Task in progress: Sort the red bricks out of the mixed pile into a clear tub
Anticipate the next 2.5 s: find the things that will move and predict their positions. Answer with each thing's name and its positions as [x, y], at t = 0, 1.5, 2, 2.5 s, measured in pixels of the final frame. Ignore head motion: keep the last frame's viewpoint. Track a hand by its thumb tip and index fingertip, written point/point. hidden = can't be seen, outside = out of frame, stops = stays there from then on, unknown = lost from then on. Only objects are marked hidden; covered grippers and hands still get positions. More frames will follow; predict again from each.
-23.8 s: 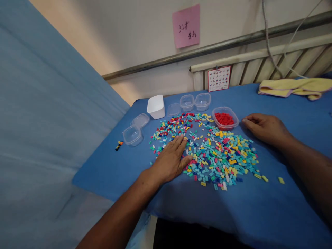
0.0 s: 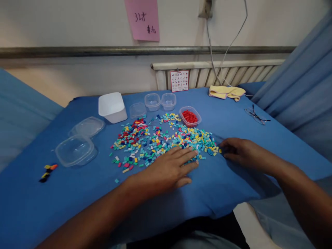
pile of mixed colored bricks: [163, 140] [178, 152] [181, 148] [181, 149]
left hand: [190, 177]/[196, 163] [141, 126]/[145, 124] [159, 133]/[155, 123] [158, 145]/[147, 132]

